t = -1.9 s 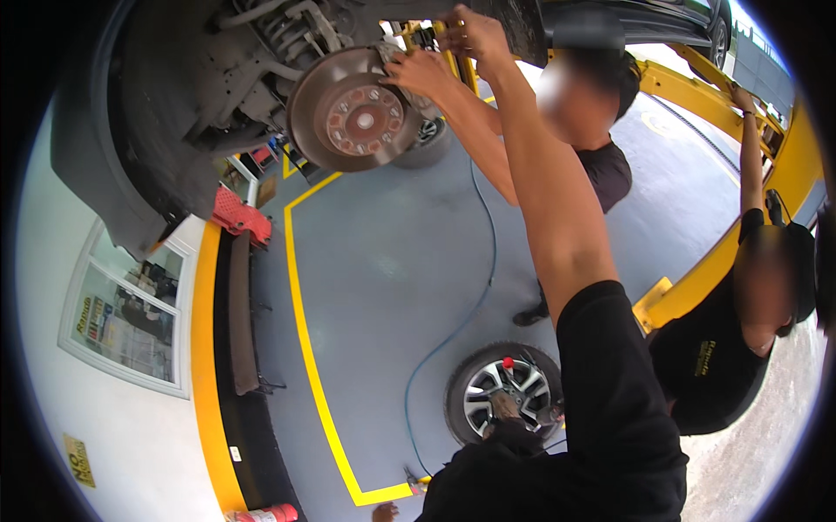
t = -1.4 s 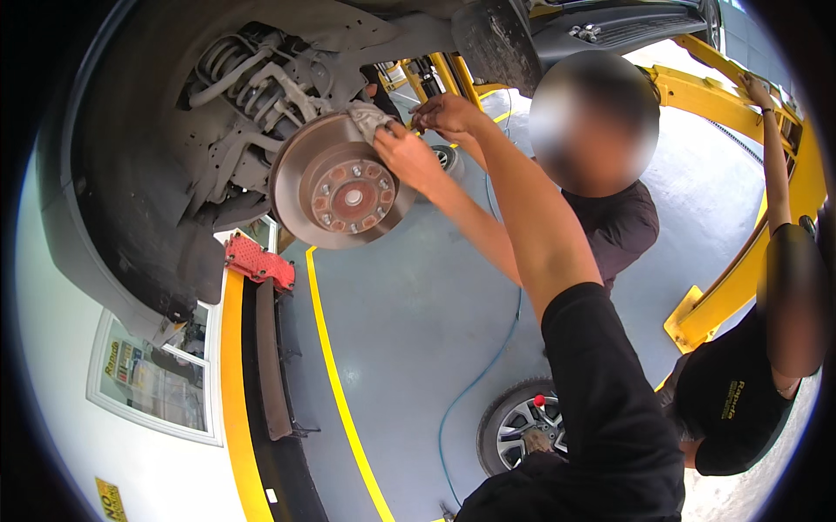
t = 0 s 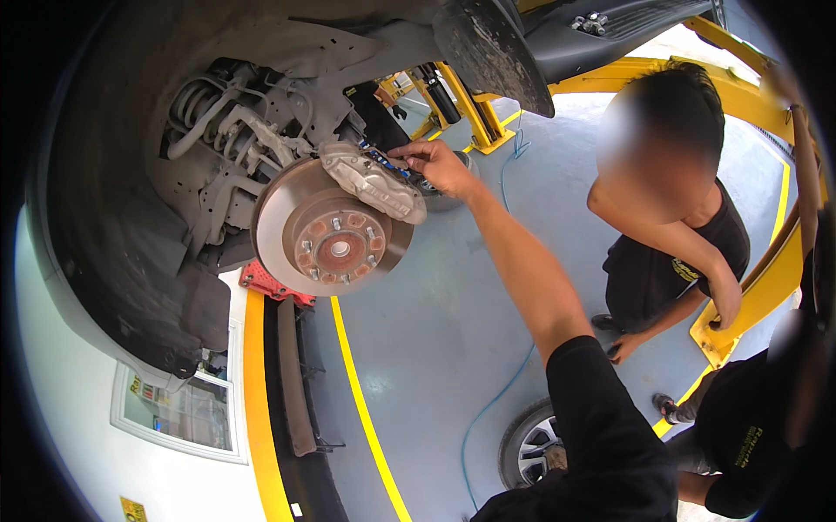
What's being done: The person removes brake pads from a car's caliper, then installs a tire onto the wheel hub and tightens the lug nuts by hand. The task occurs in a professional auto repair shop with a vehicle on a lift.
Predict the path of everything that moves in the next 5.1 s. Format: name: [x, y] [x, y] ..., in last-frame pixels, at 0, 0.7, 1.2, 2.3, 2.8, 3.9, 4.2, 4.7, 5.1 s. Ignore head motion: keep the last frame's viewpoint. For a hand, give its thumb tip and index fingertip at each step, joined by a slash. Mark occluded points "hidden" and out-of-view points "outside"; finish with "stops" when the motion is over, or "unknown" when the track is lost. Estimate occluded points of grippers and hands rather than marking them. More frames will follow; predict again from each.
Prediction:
cross-shaped metal brake pad spring clip: [398, 163] [377, 173] hidden hidden hidden [503, 357] [502, 383] [436, 471] [408, 500]
left hand: [425, 478]/[424, 479] [319, 351]/[312, 351] [372, 169]/[348, 176] [371, 167]/[358, 180] [375, 173]/[360, 186] [375, 178]/[340, 194] [444, 394]/[454, 390] [435, 481]/[441, 469] [393, 500]/[413, 484]
right hand: [406, 164]/[389, 154] [376, 168]/[373, 173] [378, 162]/[378, 167] [370, 154]/[377, 154] [386, 144]/[391, 146] [502, 359]/[502, 355] [507, 362]/[495, 369] [436, 466]/[428, 458] [413, 500]/[401, 489]

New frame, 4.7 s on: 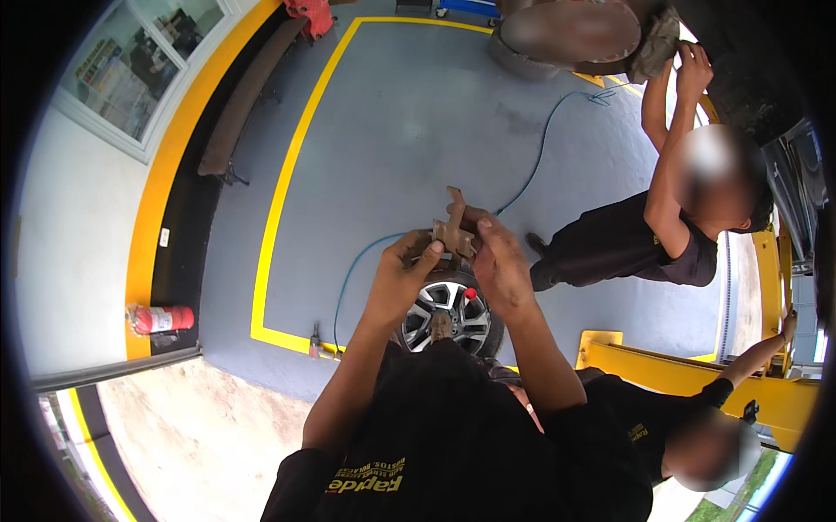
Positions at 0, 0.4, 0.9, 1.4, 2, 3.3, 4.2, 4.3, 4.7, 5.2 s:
cross-shaped metal brake pad spring clip: [452, 232] [395, 250] [331, 264] [322, 242] [253, 168] [302, 27] [298, 58] [281, 71] [244, 113] [243, 163]
left hand: [440, 244]/[442, 235] [375, 240]/[406, 232] [340, 256]/[349, 251] [320, 237]/[330, 243] [252, 167]/[257, 174] [303, 29]/[307, 30] [302, 49]/[296, 57] [289, 62]/[282, 69] [250, 111]/[246, 112] [242, 162]/[247, 165]
right hand: [476, 224]/[454, 210] [408, 253]/[405, 228] [484, 232]/[481, 221] [363, 200]/[366, 194] [250, 160]/[260, 161] [307, 23]/[310, 27] [297, 61]/[306, 58] [280, 73]/[289, 70] [237, 118]/[240, 119] [240, 164]/[235, 170]

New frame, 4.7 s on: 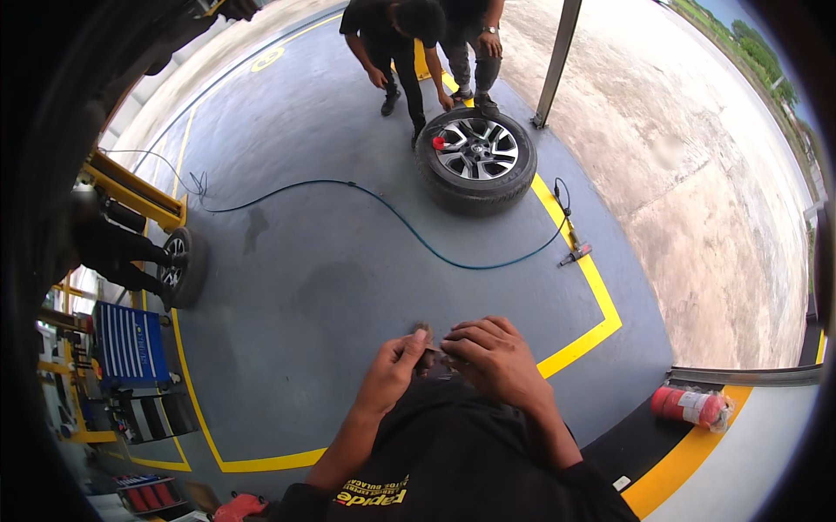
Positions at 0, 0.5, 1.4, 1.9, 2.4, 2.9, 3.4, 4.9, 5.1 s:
cross-shaped metal brake pad spring clip: [432, 352] [521, 219] [529, 91] [552, 75] [563, 70] [564, 87] [507, 105] [430, 136] [415, 133]
left hand: [421, 334]/[428, 356] [521, 211]/[518, 205] [512, 75]/[517, 87] [536, 68]/[531, 72] [535, 63]/[529, 58] [544, 81]/[533, 75] [494, 103]/[483, 105] [425, 132]/[432, 143] [408, 126]/[418, 141]
right hand: [452, 364]/[449, 343] [525, 229]/[541, 227] [532, 79]/[538, 90] [556, 69]/[555, 72] [565, 65]/[563, 67] [565, 76]/[560, 78] [516, 85]/[507, 90] [449, 146]/[443, 145] [445, 138]/[437, 134]

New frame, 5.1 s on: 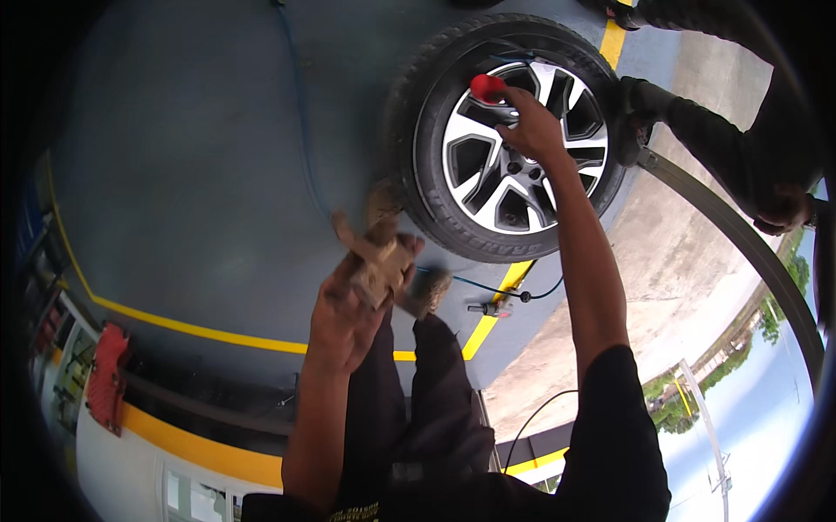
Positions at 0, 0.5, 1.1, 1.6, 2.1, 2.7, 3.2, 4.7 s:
cross-shaped metal brake pad spring clip: [381, 268] outside hidden hidden hidden hidden outside outside
right hand: [500, 126]/[496, 92] outside outside outside outside outside unknown

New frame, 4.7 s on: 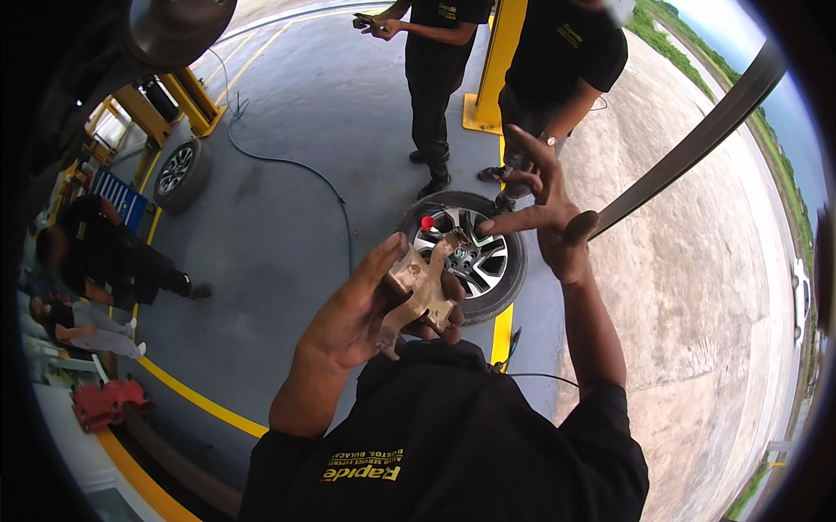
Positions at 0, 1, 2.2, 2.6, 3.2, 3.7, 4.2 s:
cross-shaped metal brake pad spring clip: [425, 288] [427, 255] [515, 336] [544, 277] [533, 271] [596, 220] [590, 174]
left hand: [386, 229]/[448, 253] [379, 218]/[454, 240] [447, 302]/[516, 321] [346, 350]/[336, 348] [330, 442]/[333, 445] [343, 395]/[346, 401] [389, 386]/[387, 394]
right hand: [605, 232]/[478, 224] [545, 213]/[497, 183] [557, 359]/[504, 259] [577, 292]/[558, 246] [539, 272]/[540, 247] [610, 223]/[603, 209] [590, 184]/[586, 169]

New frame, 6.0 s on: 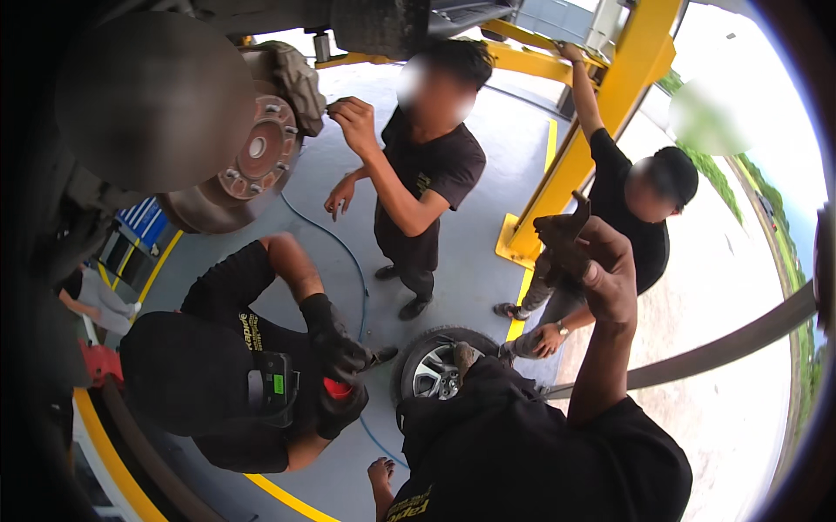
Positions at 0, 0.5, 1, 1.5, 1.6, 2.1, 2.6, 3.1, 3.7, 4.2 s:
cross-shaped metal brake pad spring clip: [564, 239] [503, 199] [485, 154] [440, 142] [430, 137] [367, 81] [285, 80] [280, 83] [278, 86] [276, 89]
left hand: [382, 453]/[388, 453] [419, 461]/[416, 460] [426, 413]/[428, 415] [425, 408]/[425, 416] [413, 394]/[415, 399] [409, 132]/[395, 130] [291, 16]/[271, 25] [299, 19]/[275, 40] [296, 24]/[274, 45] [306, 26]/[280, 51]
right hand: [581, 274]/[557, 227] [533, 232]/[497, 196] [502, 180]/[474, 151] [456, 158]/[427, 141] [444, 153]/[416, 136] [379, 90]/[358, 80] [298, 80]/[278, 79] [293, 90]/[274, 85] [290, 94]/[275, 87] [289, 99]/[272, 91]

